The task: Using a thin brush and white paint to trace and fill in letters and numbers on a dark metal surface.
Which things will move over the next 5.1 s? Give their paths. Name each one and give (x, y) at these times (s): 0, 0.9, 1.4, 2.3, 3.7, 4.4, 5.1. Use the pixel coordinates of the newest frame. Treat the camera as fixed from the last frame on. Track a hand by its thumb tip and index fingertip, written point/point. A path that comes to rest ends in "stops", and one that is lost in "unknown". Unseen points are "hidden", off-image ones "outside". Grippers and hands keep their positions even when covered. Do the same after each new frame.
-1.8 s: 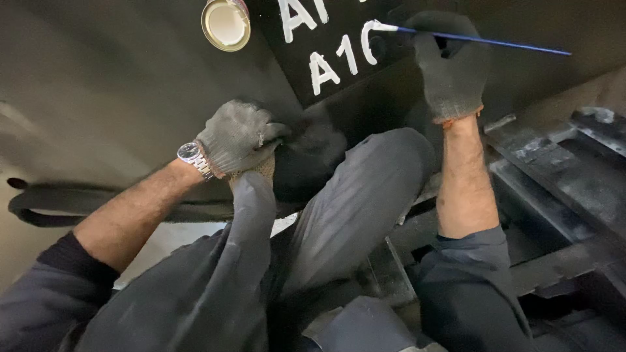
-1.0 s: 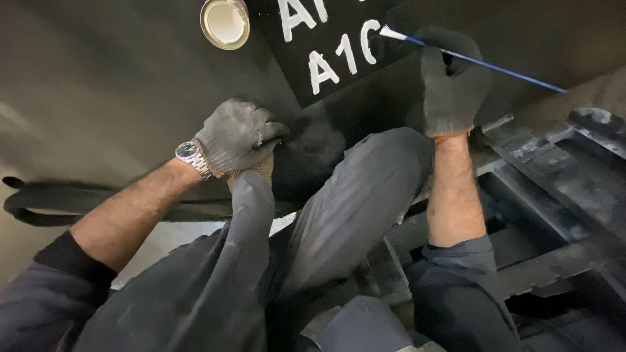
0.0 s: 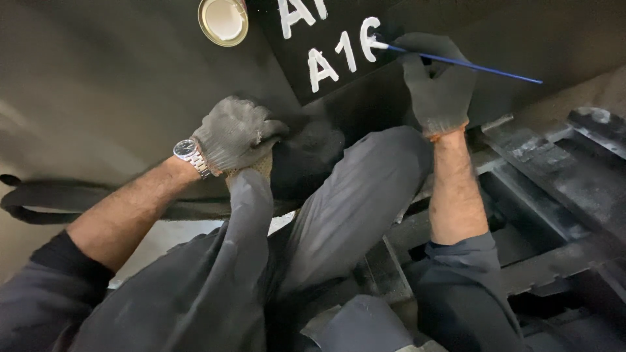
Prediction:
thin blue paintbrush: (457, 63) (461, 71) (462, 76) (473, 95) (546, 76) (541, 26) (401, 56)
small can of white paint: (223, 19) (223, 19) (223, 19) (223, 19) (446, 25) (423, 9) (423, 9)
left hand: (275, 145)/(281, 131) (270, 145)/(276, 131) (272, 143)/(277, 129) (247, 61)/outside (396, 71)/(422, 6) (235, 158)/(232, 142) (248, 168)/(243, 159)
right hand: (406, 54)/(405, 42) (420, 60)/(420, 49) (421, 64)/(421, 55) (442, 83)/(443, 71) (488, 47)/(497, 37) (510, 7)/(509, 4) (365, 44)/(367, 32)

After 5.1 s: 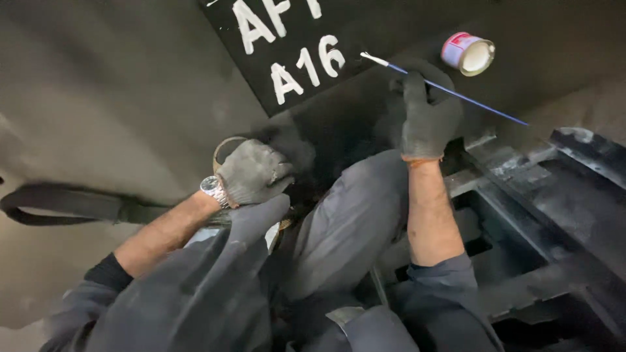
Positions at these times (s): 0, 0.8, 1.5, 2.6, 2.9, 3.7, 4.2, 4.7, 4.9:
thin blue paintbrush: (445, 89) (379, 106) (376, 111) (378, 116) (396, 97) (399, 72) (402, 85) (403, 86) (443, 55)
right hand: (412, 76)/(413, 65) (361, 85)/(361, 79) (354, 90)/(354, 84) (354, 91)/(353, 88) (367, 70)/(375, 66) (373, 46)/(376, 43) (375, 59)/(376, 52) (378, 63)/(377, 57) (403, 36)/(409, 31)

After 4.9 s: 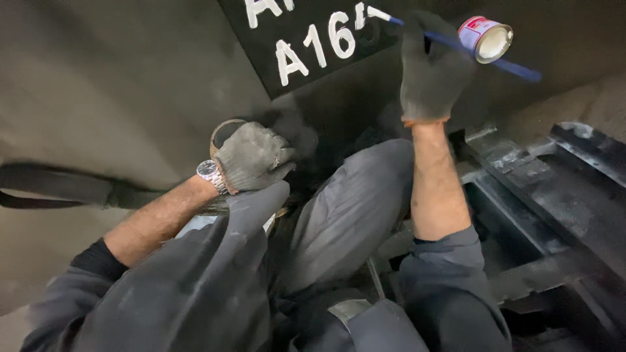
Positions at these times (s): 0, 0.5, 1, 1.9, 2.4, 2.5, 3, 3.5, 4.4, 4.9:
thin blue paintbrush: (453, 43) (469, 23) (469, 21) (551, 62) (570, 78) (567, 83) (568, 83) (544, 96) (419, 62) (418, 66)
right hand: (411, 23)/(417, 18) (422, 7)/(423, 8) (422, 8)/(423, 7) (513, 39)/(518, 53) (547, 52)/(545, 55) (529, 51)/(531, 53) (555, 64)/(565, 56) (538, 70)/(520, 69) (385, 47)/(390, 33) (386, 48)/(392, 36)

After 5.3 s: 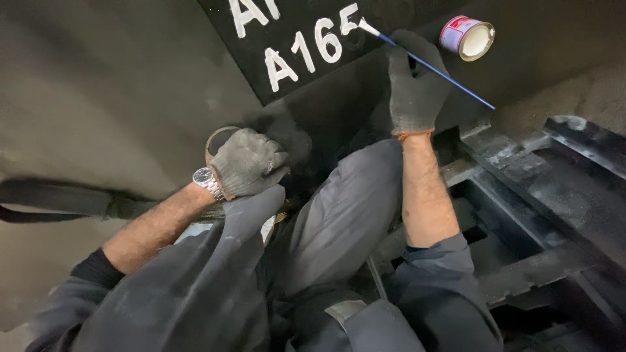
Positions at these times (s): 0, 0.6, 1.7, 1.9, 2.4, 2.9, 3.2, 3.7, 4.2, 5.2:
thin blue paintbrush: (426, 65) (420, 62) (420, 75) (421, 79) (412, 76) (433, 72) (430, 62) (428, 61) (430, 62) (390, 91)
right hand: (394, 49)/(399, 36) (391, 48)/(396, 35) (394, 55)/(396, 46) (390, 58)/(394, 48) (383, 56)/(387, 47) (400, 54)/(406, 48) (399, 50)/(400, 46) (394, 49)/(397, 45) (398, 46)/(402, 40) (368, 62)/(372, 57)

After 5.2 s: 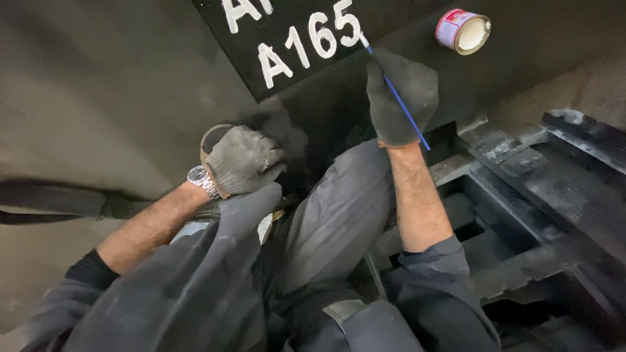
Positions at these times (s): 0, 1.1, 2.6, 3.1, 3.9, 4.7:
thin blue paintbrush: (393, 90) (493, 89) (525, 82) (520, 82) (450, 37) (445, 41)
right hand: (371, 61)/(375, 56) (463, 73)/(479, 59) (524, 65)/(510, 59) (526, 71)/(513, 60) (421, 8)/outside (415, 15)/(423, 1)

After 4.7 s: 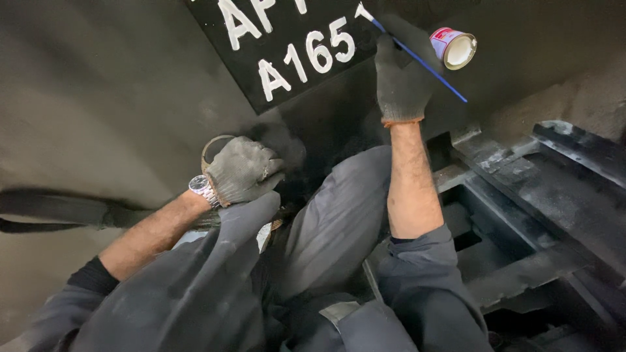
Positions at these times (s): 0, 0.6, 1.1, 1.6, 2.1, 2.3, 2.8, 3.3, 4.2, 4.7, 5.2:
thin blue paintbrush: (414, 56) (411, 56) (415, 58) (415, 51) (424, 55) (416, 53) (423, 59) (418, 63) (526, 90) (511, 72) (517, 89)
right hand: (384, 35)/(390, 23) (383, 37)/(386, 26) (384, 40)/(389, 27) (385, 32)/(390, 21) (392, 35)/(396, 24) (391, 33)/(395, 21) (395, 40)/(397, 30) (388, 43)/(389, 33) (498, 62)/(497, 61) (476, 53)/(484, 50) (496, 69)/(497, 70)

